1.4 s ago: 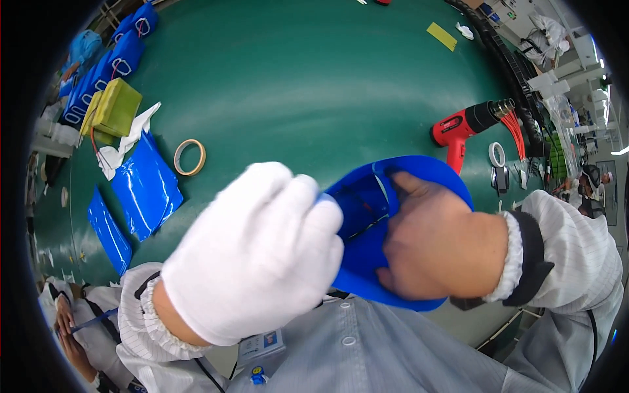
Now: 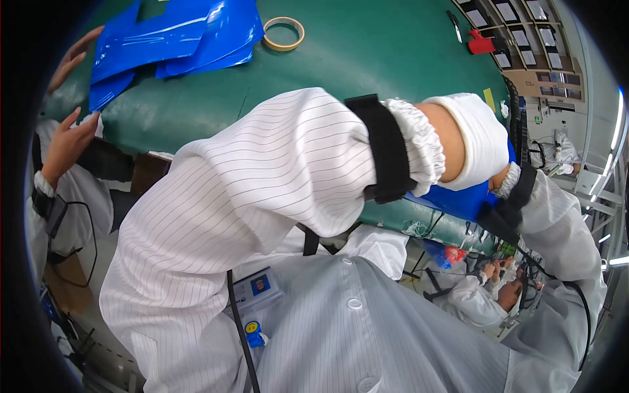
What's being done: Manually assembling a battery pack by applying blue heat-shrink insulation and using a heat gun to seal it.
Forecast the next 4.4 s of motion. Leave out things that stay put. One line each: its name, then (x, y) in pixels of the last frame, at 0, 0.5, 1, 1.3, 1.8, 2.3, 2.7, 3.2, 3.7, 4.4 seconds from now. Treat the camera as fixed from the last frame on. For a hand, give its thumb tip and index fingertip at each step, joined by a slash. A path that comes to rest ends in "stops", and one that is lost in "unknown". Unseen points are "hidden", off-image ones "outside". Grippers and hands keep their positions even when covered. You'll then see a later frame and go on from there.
blue heat-shrink sleeve: (462, 198) (456, 199) (460, 207) (459, 205) (464, 209) (439, 184) (445, 162) (403, 139) (395, 142) (364, 171)
blue battery pack with red and black wires: hidden hidden hidden hidden hidden hidden (432, 173) hidden hidden (366, 167)
left hand: (454, 158)/(452, 154) (453, 158)/(449, 153) (453, 161)/(449, 155) (447, 161)/(443, 153) (449, 169)/(445, 161) (438, 153)/(436, 153) (399, 126)/(416, 140) (392, 130)/(405, 130) (385, 140)/(403, 147) (329, 173)/(329, 152)
right hand: (470, 185)/(471, 181) (454, 194)/(449, 188) (447, 212)/(438, 205) (440, 219)/(427, 209) (438, 220)/(423, 204) (457, 184)/(454, 179) (435, 199)/(428, 191) (395, 179)/(391, 175) (385, 180)/(384, 173) (365, 196)/(383, 159)

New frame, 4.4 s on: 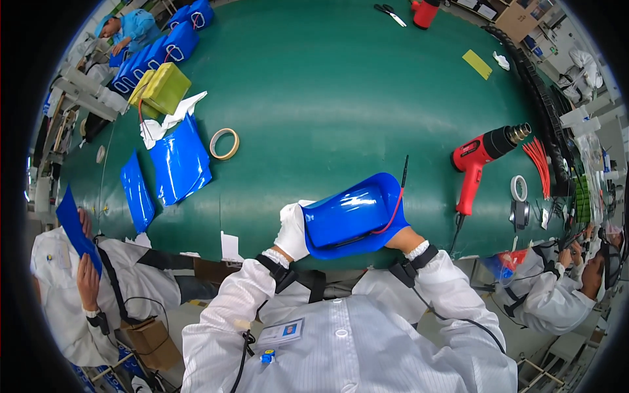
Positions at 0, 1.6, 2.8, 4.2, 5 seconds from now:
blue heat-shrink sleeve: (354, 216) (362, 213) (372, 212) (359, 209) (366, 211)
left hand: (322, 229)/(317, 211) (331, 231)/(325, 208) (336, 246)/(316, 198) (313, 242)/(310, 236) (308, 231)/(316, 210)
right hand: (360, 240)/(365, 197) (366, 233)/(370, 206) (395, 228)/(391, 210) (399, 222)/(396, 204) (409, 209)/(399, 199)

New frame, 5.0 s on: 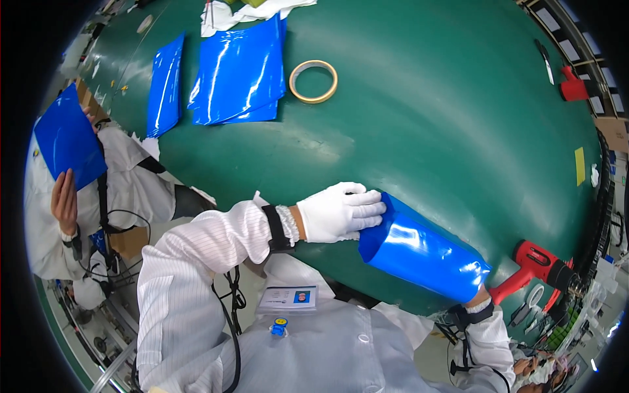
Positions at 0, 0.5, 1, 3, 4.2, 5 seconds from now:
blue heat-shrink sleeve: (423, 248) (424, 250) (394, 234) (435, 250) (436, 248) (412, 225)
blue battery pack with red and black wires: hidden hidden (416, 243) (411, 227) (406, 228) (433, 233)
right hand: (457, 266)/(453, 248) (444, 279)/(442, 257) (431, 274)/(434, 265) (453, 271)/(446, 259) unknown

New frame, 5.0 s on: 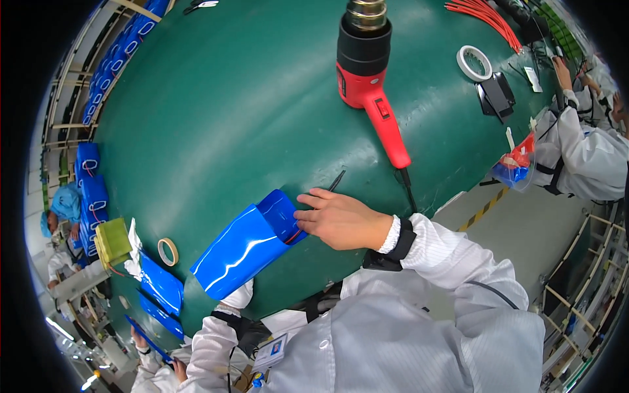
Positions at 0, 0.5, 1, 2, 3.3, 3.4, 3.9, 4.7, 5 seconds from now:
blue heat-shrink sleeve: (248, 246) (245, 245) (254, 242) (255, 247) (307, 196) (306, 194) (303, 199) (256, 238) (252, 239)
right hand: (318, 230)/(301, 220) (311, 231)/(304, 222) (313, 227)/(298, 214) (320, 236)/(300, 220) (345, 218)/(332, 210) (343, 217)/(331, 208) (339, 221)/(326, 212) (281, 219)/(282, 221) (314, 196)/(312, 198)

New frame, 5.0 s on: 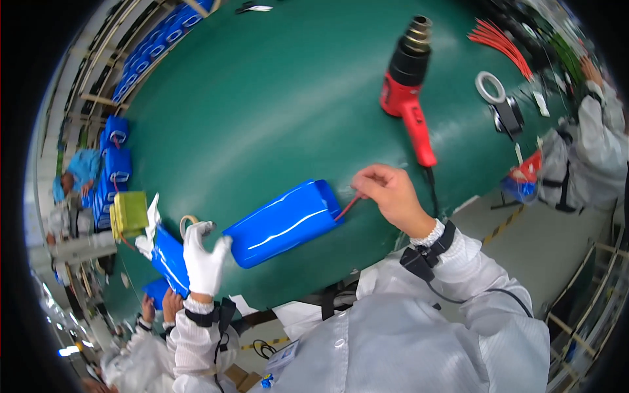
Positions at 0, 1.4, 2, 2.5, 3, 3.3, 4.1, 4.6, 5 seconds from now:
blue heat-shrink sleeve: (283, 223) (332, 201) (337, 194) (287, 211) (286, 201) (288, 196) (262, 168) stops
blue battery pack with red and black wires: (324, 203) (305, 214) (309, 206) hidden hidden hidden (283, 180) (295, 179) hidden
red and black heat gun: (405, 84) (405, 84) (405, 84) (400, 80) (419, 94) (511, 167) (554, 252) (467, 315) (461, 333)
left hand: (233, 242)/(217, 226) (288, 253)/(287, 245) (296, 245)/(290, 230) (239, 255)/(234, 248) (282, 240)/(267, 182) (282, 237)/(270, 181) (252, 206)/(247, 152) (248, 207)/(246, 144) (249, 197)/(246, 153)
right hand: (353, 182)/(349, 185) (391, 202)/(375, 199) (389, 209)/(375, 201) (406, 143)/(412, 126) (425, 122)/(421, 136) (487, 191)/(474, 191) (517, 284)/(515, 249) (470, 316)/(467, 285) (476, 336)/(480, 293)

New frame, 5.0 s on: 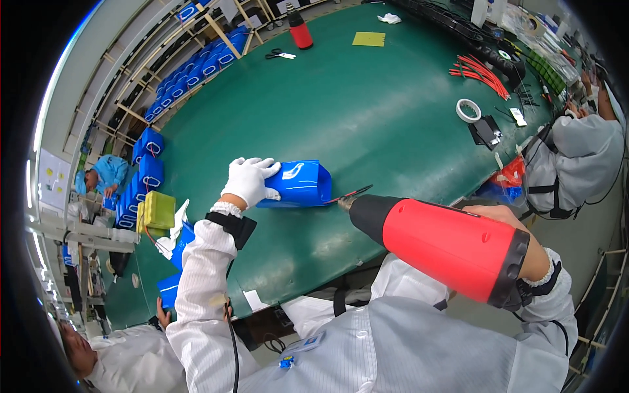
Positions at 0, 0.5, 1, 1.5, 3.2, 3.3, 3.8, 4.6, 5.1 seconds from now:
red and black heat gun: (440, 244) (415, 238) (415, 244) (425, 251) (430, 177) (429, 177) (436, 195) (432, 224) (430, 218)
right hand: (466, 277)/(458, 234) (466, 272)/(441, 222) (456, 275)/(441, 235) (445, 283)/(436, 244) (438, 221)/(428, 208) (436, 220)/(426, 207) (441, 234)/(434, 222) (436, 262)/(430, 249) (431, 261)/(425, 243)

